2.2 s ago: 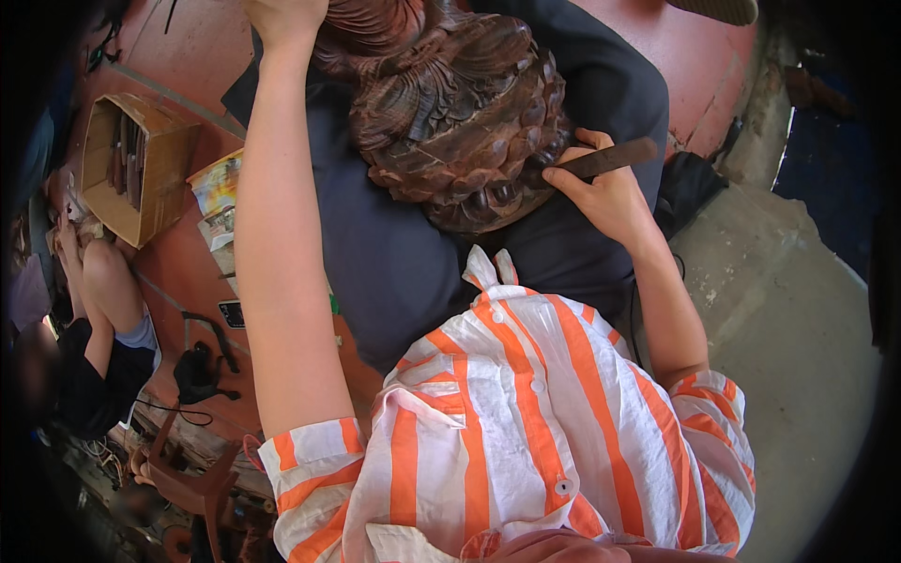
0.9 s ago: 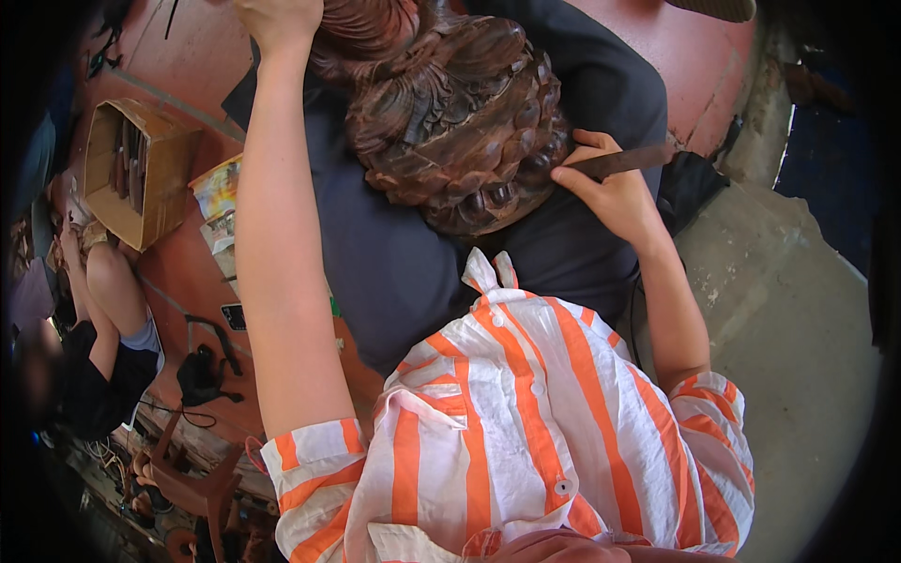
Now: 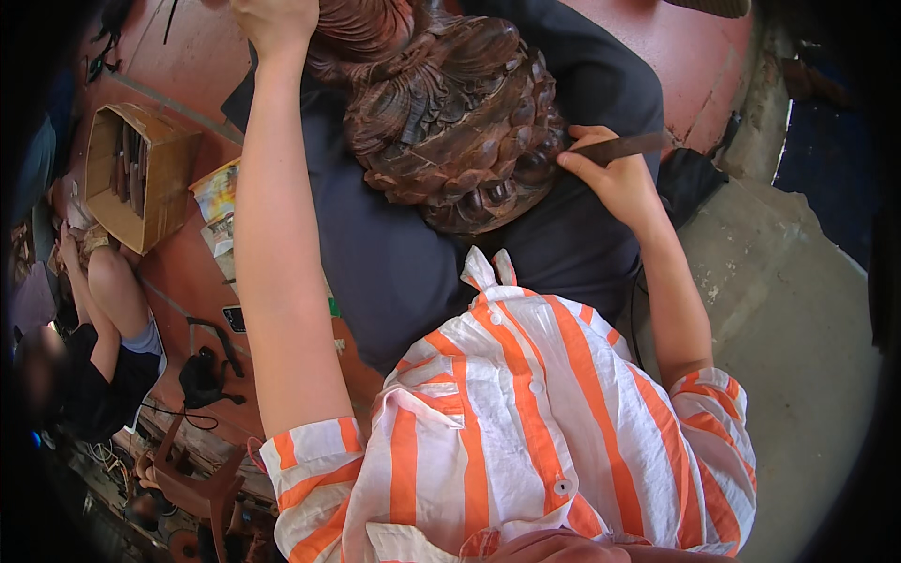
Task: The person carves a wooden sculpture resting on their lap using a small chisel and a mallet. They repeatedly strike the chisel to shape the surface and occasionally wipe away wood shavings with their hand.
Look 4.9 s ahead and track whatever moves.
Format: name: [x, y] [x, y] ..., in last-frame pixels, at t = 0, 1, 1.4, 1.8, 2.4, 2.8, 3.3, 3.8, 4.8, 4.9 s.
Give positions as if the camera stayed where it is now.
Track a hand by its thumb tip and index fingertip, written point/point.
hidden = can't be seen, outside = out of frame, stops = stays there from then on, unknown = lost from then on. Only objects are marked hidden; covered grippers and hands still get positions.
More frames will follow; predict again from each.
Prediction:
flat metal carving blade: [608, 149] [639, 192] [588, 179] [589, 179] [583, 184] [600, 186] [582, 200] [609, 180] [585, 193] [599, 193]
right hand: [557, 166]/[563, 159] [589, 186]/[587, 178] [550, 190]/[554, 178] [552, 186]/[554, 175] [544, 189]/[547, 177] [553, 192]/[556, 181] [551, 194]/[551, 181] [566, 178]/[565, 172] [549, 193]/[551, 180] [560, 190]/[559, 182]

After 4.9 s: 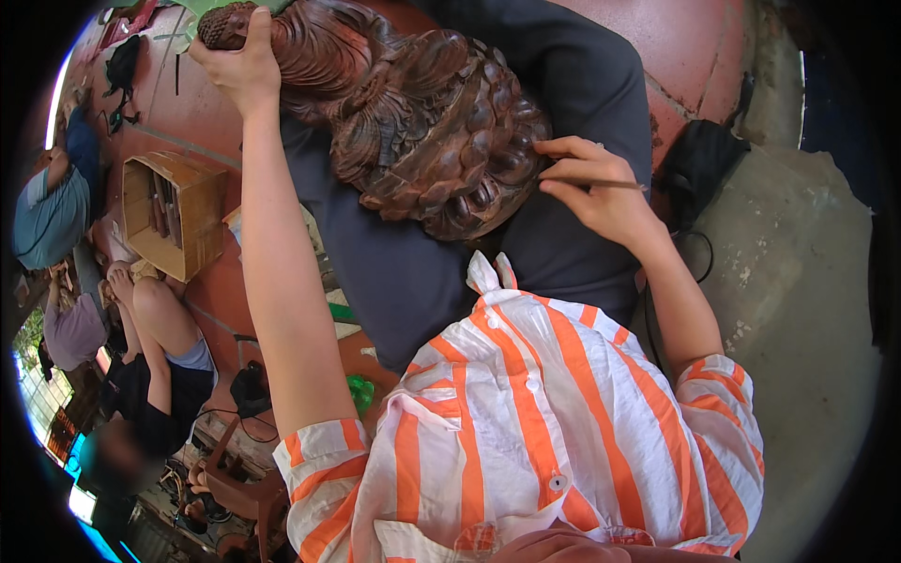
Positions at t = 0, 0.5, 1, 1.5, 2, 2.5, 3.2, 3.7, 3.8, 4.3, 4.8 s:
dark wooden Buddha statue: [400, 103] [399, 102] [398, 104] [399, 104] [401, 104] [396, 101] [392, 99] [385, 100] [388, 99] [399, 84] [414, 63]
flat metal carving blade: [591, 182] [595, 193] [599, 190] [595, 200] [596, 208] [617, 198] [606, 179] [612, 154] [609, 141] [616, 75] outside
left hand: [264, 8]/[200, 30] [264, 8]/[199, 34] [264, 8]/[198, 33] [265, 9]/[202, 33] [266, 10]/[201, 35] [277, 7]/[206, 28] [283, 2]/[213, 20] [292, 1]/[227, 16] [296, 4]/[225, 24] [335, 106]/[317, 106] [387, 102]/[336, 106]
right hand: [549, 185]/[548, 176] [548, 193]/[547, 179] [554, 188]/[549, 178] [545, 194]/[544, 181] [543, 197]/[545, 184] [567, 183]/[565, 169] [560, 181]/[558, 167] [567, 152]/[561, 145] [567, 139]/[560, 134] [563, 65]/[546, 53] outside

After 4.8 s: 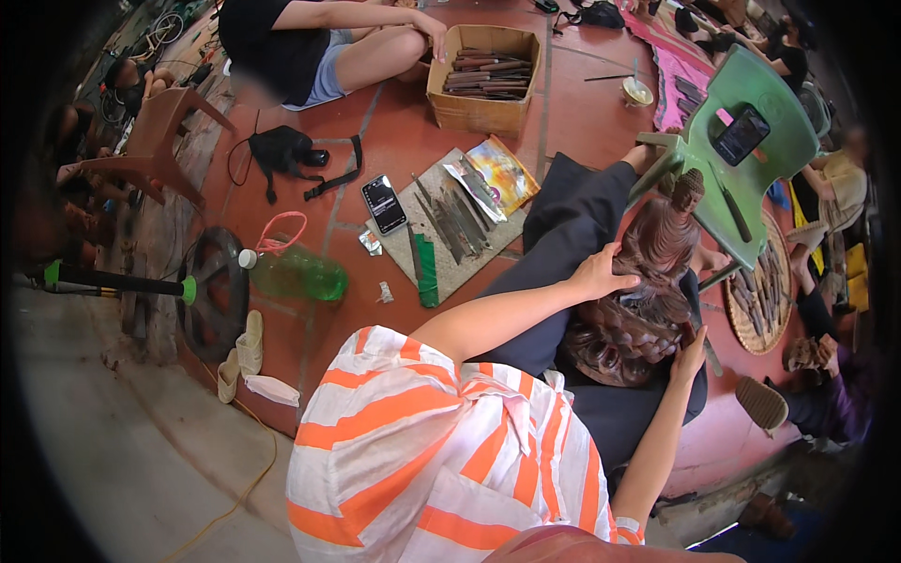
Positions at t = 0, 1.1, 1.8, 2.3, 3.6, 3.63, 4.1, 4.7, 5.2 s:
dark wooden Buddha statue: [645, 286] [640, 284] [644, 297] [628, 295] [627, 296] [628, 296] [627, 309] [629, 312] [649, 309]
flat metal carving blade: [710, 352] [695, 333] [693, 369] [679, 368] [681, 385] [682, 385] [657, 422] [639, 416] [637, 434]
left hand: [637, 283]/[615, 241] [629, 274]/[620, 244] [636, 264]/[635, 257] [636, 259]/[636, 233] [722, 199]/[719, 198] [723, 200]/[719, 198] [734, 211]/[725, 208] [735, 211]/[726, 205] [729, 265]/[741, 230]
right hand: [705, 325]/[692, 318] [687, 306]/[668, 300] [688, 336]/[673, 327] [684, 347]/[674, 337] [690, 368]/[675, 354] [693, 368]/[676, 354] [637, 400]/[635, 400] [617, 391]/[622, 390] [627, 404]/[632, 394]

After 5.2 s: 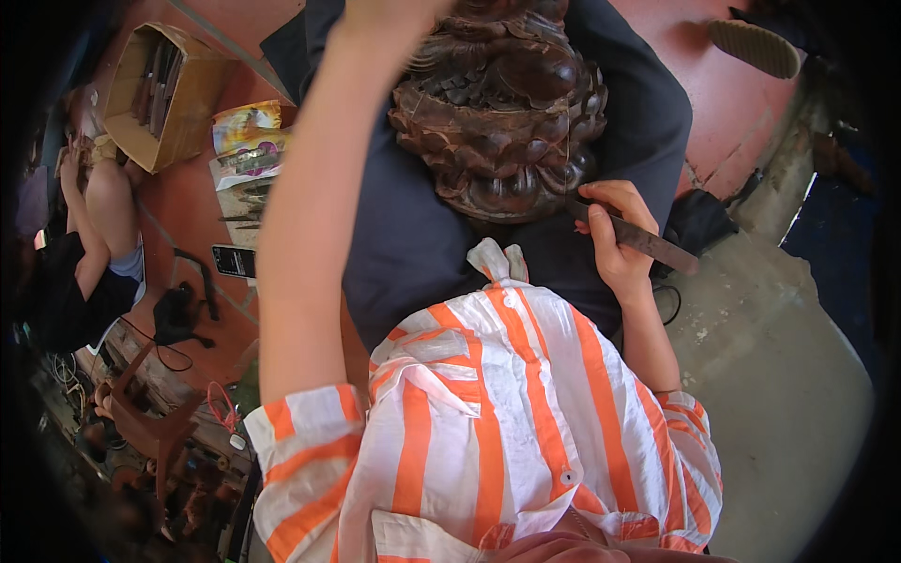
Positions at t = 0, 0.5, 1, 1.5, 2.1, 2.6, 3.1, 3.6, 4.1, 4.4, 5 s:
dark wooden Buddha statue: [500, 59] [483, 66] stops
flat metal carving blade: [633, 235] [562, 226] hidden hidden hidden hidden hidden hidden hidden hidden hidden
left hand: outside [626, 320]/[628, 296] [635, 271]/[605, 253] [638, 277]/[608, 261] [633, 276]/[604, 262] [635, 270]/[606, 258] [637, 276]/[611, 264] [636, 266]/[606, 253] [639, 267]/[610, 255] [641, 272]/[612, 260] [638, 265]/[611, 253]
right hand: [588, 204]/[583, 189] [550, 235]/[551, 204] [530, 207]/[537, 180] [535, 222]/[545, 190] [536, 215]/[544, 182] [533, 214]/[541, 183] [535, 212]/[545, 184] [536, 207]/[541, 180] [540, 216]/[545, 184] [537, 220]/[548, 185] [531, 219]/[538, 187]

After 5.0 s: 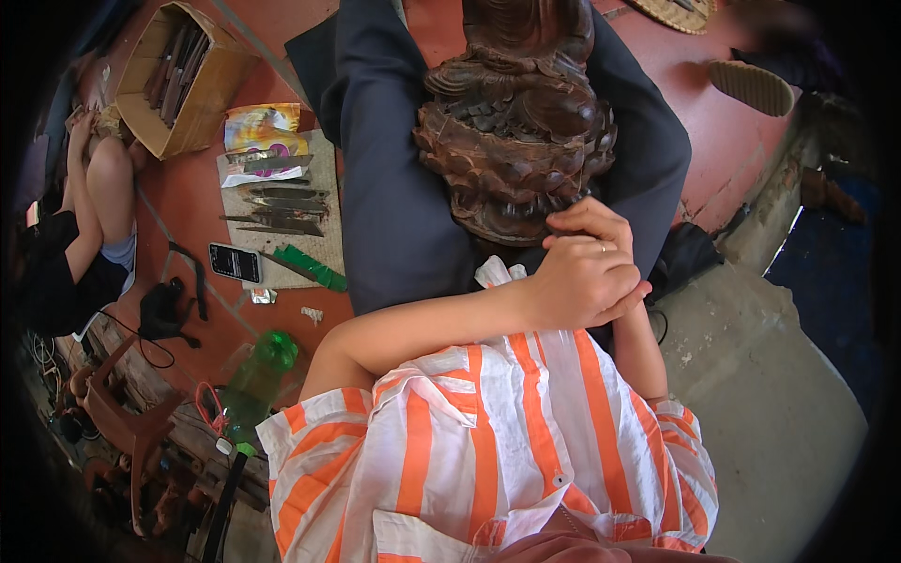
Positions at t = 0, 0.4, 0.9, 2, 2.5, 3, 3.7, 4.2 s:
flat metal carving blade: hidden hidden hidden [541, 222] [541, 241] stops
left hand: [641, 289]/[617, 277] [638, 284]/[614, 273] [644, 294]/[618, 285] [584, 305]/[556, 308] [588, 310]/[561, 315] [590, 314]/[563, 320] [599, 306]/[575, 316] [601, 305]/[576, 314]
right hand: [545, 241]/[556, 211] [549, 234]/[559, 204] [555, 245]/[565, 217] [538, 245]/[549, 215] [537, 251]/[548, 223] stops

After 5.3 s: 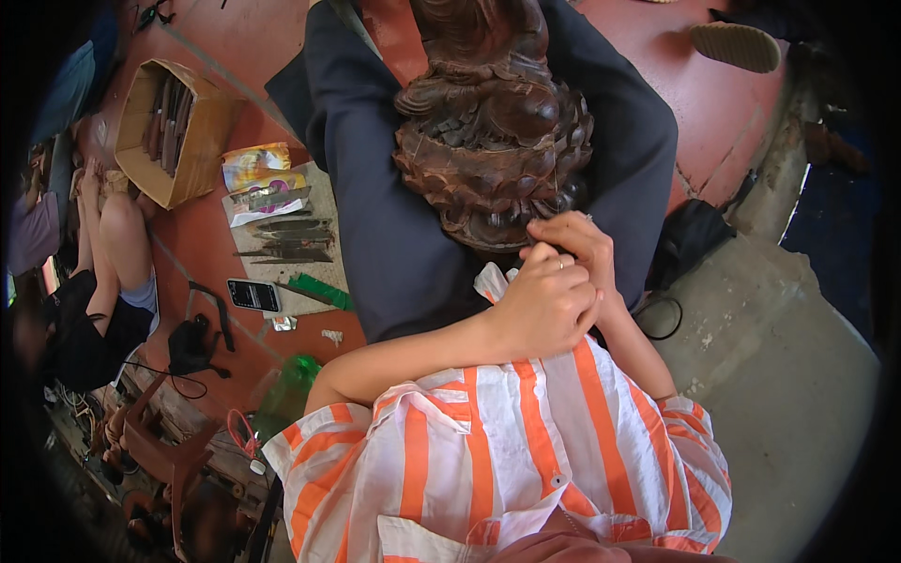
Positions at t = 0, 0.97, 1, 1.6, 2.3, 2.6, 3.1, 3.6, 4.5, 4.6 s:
flat metal carving blade: [532, 242] [534, 250] [533, 252] [534, 251] [537, 232] [536, 233] hidden hidden [489, 304] [474, 306]
left hand: [596, 296]/[574, 309] [605, 300]/[584, 312] [606, 303]/[584, 315] [605, 300]/[584, 312] [612, 283]/[590, 296] [612, 289]/[590, 299] [604, 302]/[581, 313] [597, 304]/[574, 316] [525, 325]/[510, 303] [513, 314]/[495, 307]
right hand: [535, 255]/[537, 227] [538, 256]/[538, 228] [539, 258]/[538, 232] [539, 260]/[536, 232] [543, 246]/[546, 215] [542, 250]/[540, 224] [543, 261]/[534, 235] [540, 259]/[536, 231] [513, 278]/[510, 253] [501, 286]/[496, 257]

